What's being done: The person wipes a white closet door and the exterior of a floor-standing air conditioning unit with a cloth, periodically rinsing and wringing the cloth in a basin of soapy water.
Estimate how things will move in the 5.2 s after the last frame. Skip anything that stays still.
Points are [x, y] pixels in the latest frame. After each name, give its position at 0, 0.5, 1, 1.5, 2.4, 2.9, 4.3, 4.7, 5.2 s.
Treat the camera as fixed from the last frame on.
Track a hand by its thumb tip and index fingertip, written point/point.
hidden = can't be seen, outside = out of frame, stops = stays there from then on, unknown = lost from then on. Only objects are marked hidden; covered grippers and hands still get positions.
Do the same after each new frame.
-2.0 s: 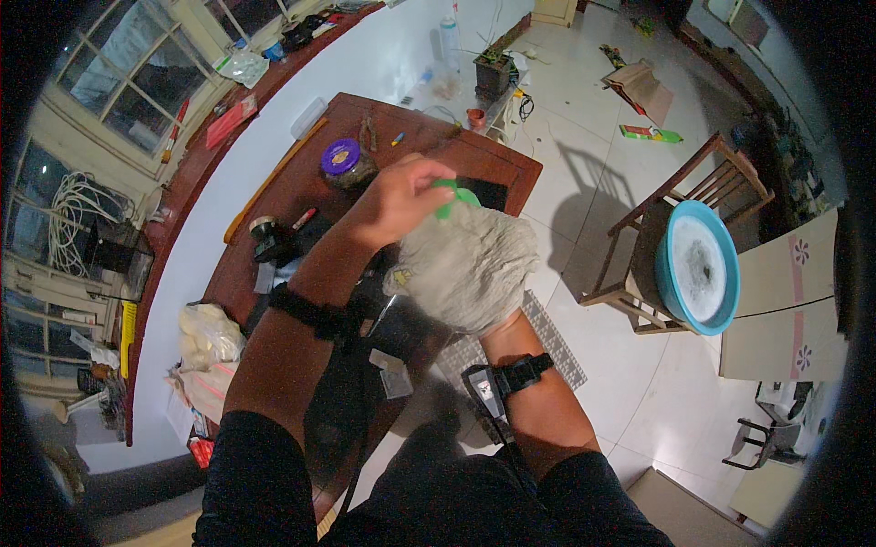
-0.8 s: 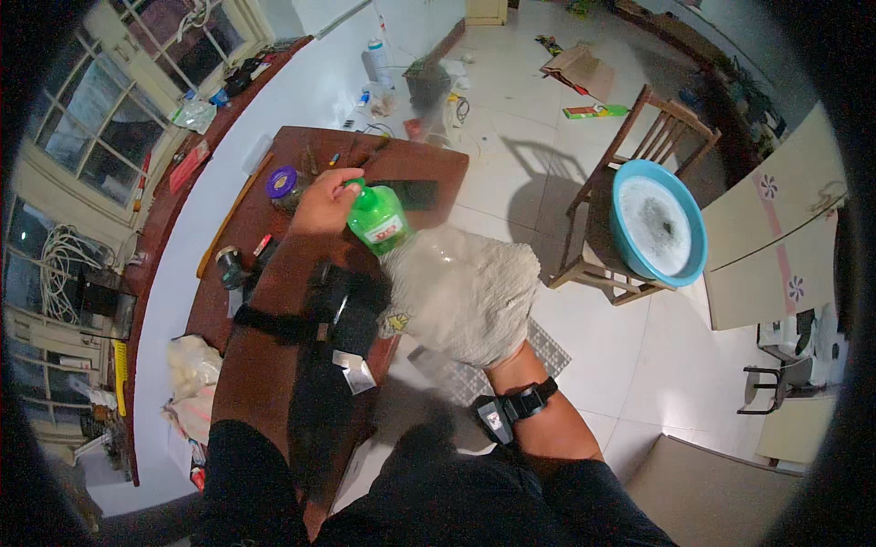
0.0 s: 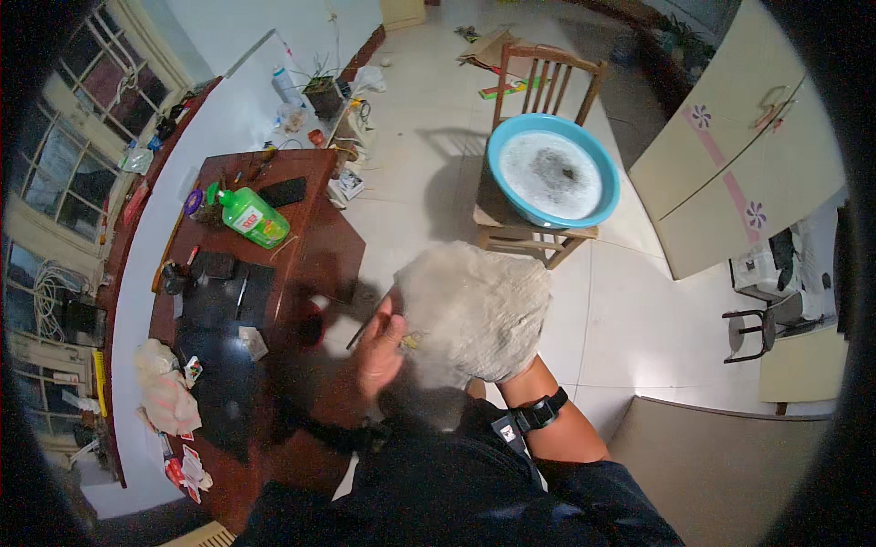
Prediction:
light gray cleaning cloth: [472, 312] [535, 361] [568, 359] [639, 316] [616, 174] [593, 160] [587, 149] [596, 140] [597, 149]
left hand: [396, 317]/[400, 287] [495, 380]/[501, 358] [517, 349]/[528, 327] [640, 313]/[639, 297] [618, 175]/[607, 160] [594, 148]/[580, 148] [567, 147]/[556, 144] [598, 151]/[596, 153] [608, 156]/[599, 139]
right hand: [504, 281]/[463, 265] [574, 355]/[540, 319] [642, 346]/[599, 329] [656, 335]/[658, 310] [623, 170]/[617, 167] [596, 137]/[581, 143] [603, 112]/[588, 116] [607, 110]/[593, 112] [589, 138]/[577, 145]

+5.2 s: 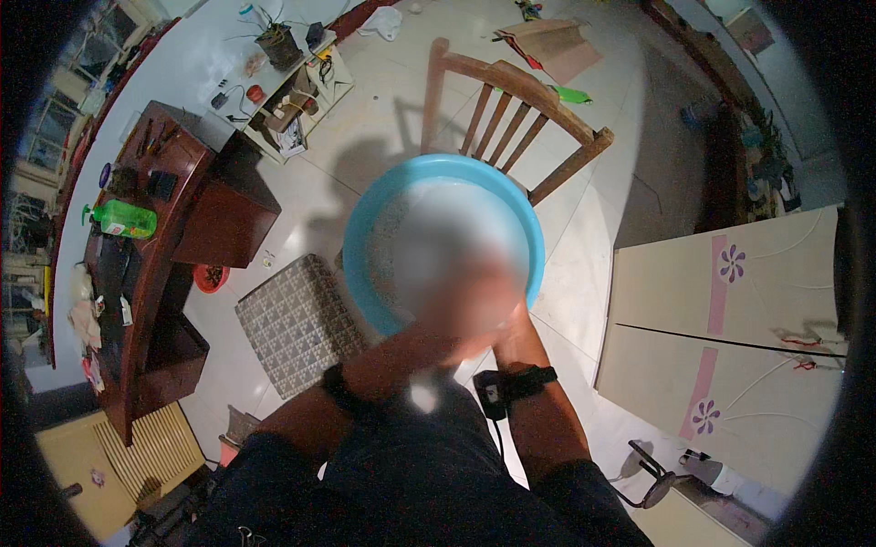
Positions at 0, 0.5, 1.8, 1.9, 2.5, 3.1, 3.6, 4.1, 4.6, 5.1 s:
light gray cleaning cloth: [479, 284] [454, 285] [448, 266] [448, 266] [470, 269] [464, 280] [470, 274] [442, 283] [449, 265] [461, 283]
left hand: [481, 310]/[484, 279] [459, 253]/[445, 247] [423, 264]/[427, 236] [422, 265]/[426, 237] [449, 286]/[444, 267] [479, 254]/[467, 242] [474, 250]/[463, 236] [455, 255]/[446, 233] [443, 282]/[438, 259] [435, 311]/[442, 276]
right hand: [487, 257]/[466, 255] [465, 252]/[457, 259] [480, 284]/[479, 249] [479, 289]/[479, 252] [511, 249]/[498, 239] [482, 243]/[451, 238] [482, 257]/[457, 248] [463, 252]/[450, 244] [481, 258]/[468, 245] [511, 248]/[487, 240]

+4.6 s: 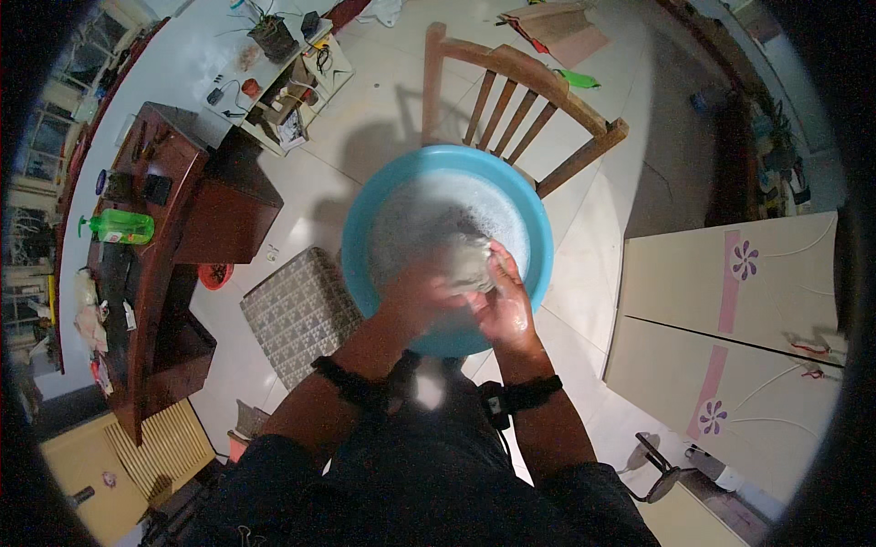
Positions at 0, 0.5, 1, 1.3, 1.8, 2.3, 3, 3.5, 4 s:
light gray cleaning cloth: [463, 267] [474, 284] [461, 285] [462, 287] [486, 285] [477, 265] [463, 290] [482, 294] [446, 290]
left hand: [456, 283]/[451, 258] [446, 314]/[455, 276] [468, 265]/[463, 252] [486, 267]/[478, 255] [501, 290]/[492, 276] [453, 281]/[450, 261] [476, 275]/[469, 261] [471, 263]/[461, 258] [450, 253]/[437, 251]
right hand: [497, 262]/[483, 246] [529, 248]/[503, 239] [488, 251]/[459, 244] [490, 264]/[467, 250] [489, 262]/[480, 245] [510, 271]/[500, 250] [498, 260]/[481, 252] [494, 264]/[468, 253] [473, 275]/[452, 268]

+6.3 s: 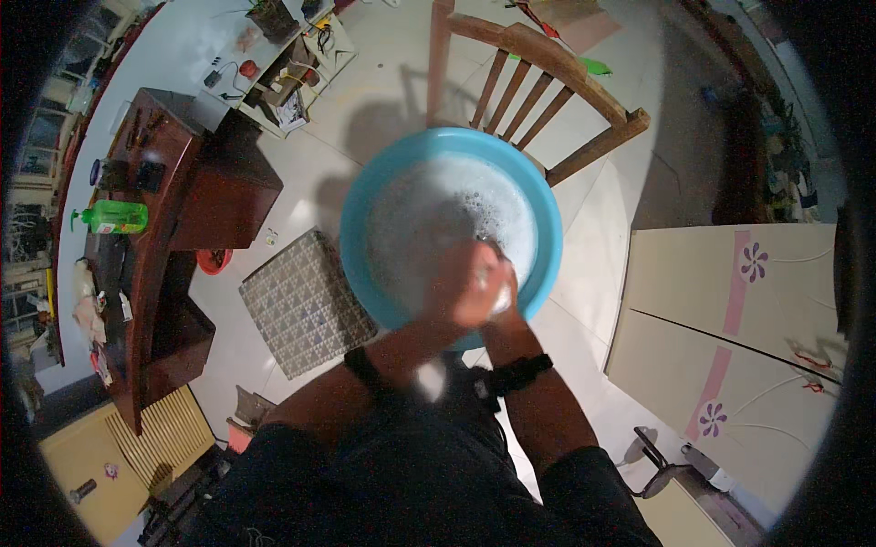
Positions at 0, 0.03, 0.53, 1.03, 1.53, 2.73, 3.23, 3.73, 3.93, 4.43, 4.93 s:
light gray cleaning cloth: [490, 280] [488, 291] [449, 279] [471, 247] [469, 259] [497, 273] [470, 289] [478, 284] [468, 269] stops
left hand: [486, 266]/[474, 255] [481, 260]/[474, 247] [432, 215]/[426, 210] [465, 284]/[456, 250] [450, 293]/[432, 256] [479, 259]/[471, 235] [481, 260]/[471, 249] [480, 257]/[475, 244] [447, 249]/[443, 237] [420, 235]/[416, 217] [446, 254]/[445, 228]
right hand: [478, 250]/[459, 239] [483, 249]/[463, 237] [492, 277]/[481, 255] [488, 254]/[479, 242] [521, 247]/[501, 237] [496, 255]/[477, 241] [481, 265]/[471, 254] [485, 258]/[470, 247] [501, 257]/[483, 243] [520, 307]/[490, 255] [489, 282]/[493, 240]

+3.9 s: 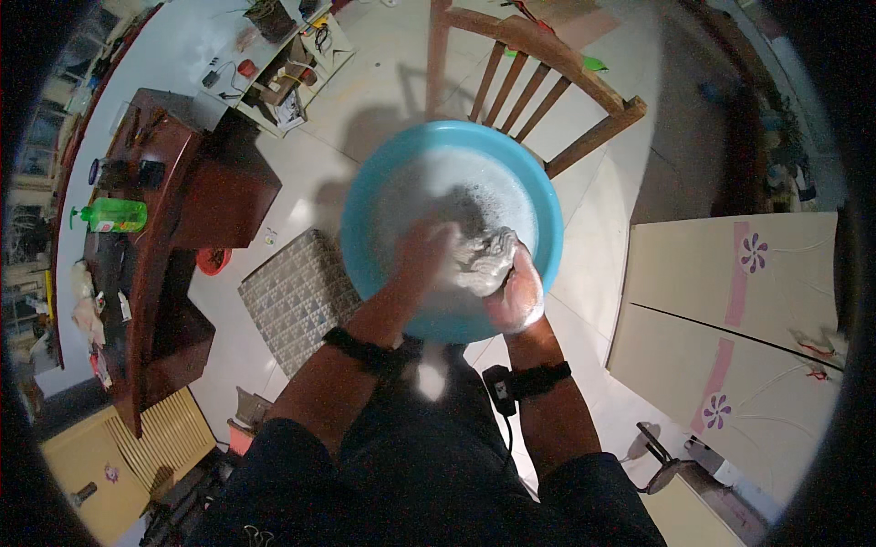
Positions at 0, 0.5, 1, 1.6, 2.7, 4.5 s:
light gray cleaning cloth: [479, 263] [472, 258] [476, 256] [480, 272] [457, 261] [475, 259]
left hand: [458, 243]/[455, 232] [434, 226]/[429, 210] [459, 245]/[458, 220] [485, 248]/[483, 229] [439, 267]/[435, 249] [463, 281]/[466, 260]
right hand: [512, 250]/[495, 236] [532, 297]/[501, 248] [499, 275]/[503, 234] [504, 251]/[495, 242] [469, 270]/[479, 249] [480, 256]/[471, 260]

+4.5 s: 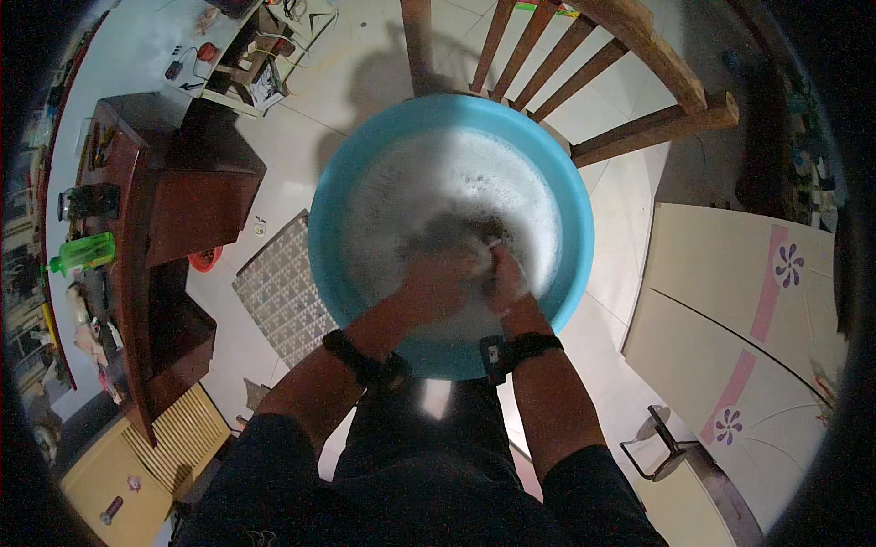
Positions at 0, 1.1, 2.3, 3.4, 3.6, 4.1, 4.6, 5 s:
light gray cleaning cloth: [476, 257] [467, 246] [489, 263] [461, 248] [436, 259] [489, 258] [464, 248] [476, 261]
left hand: [461, 288]/[465, 262] [463, 279]/[469, 250] [480, 283]/[482, 271] [458, 255]/[444, 240] [429, 273]/[432, 248] [505, 310]/[503, 279] [442, 248]/[439, 223] [460, 277]/[460, 259]
right hand: [482, 252]/[472, 254] [479, 257]/[481, 248] [485, 250]/[474, 241] [461, 269]/[457, 260] [445, 270]/[437, 261] [491, 226]/[470, 221] [517, 224]/[502, 210] [478, 254]/[486, 244]

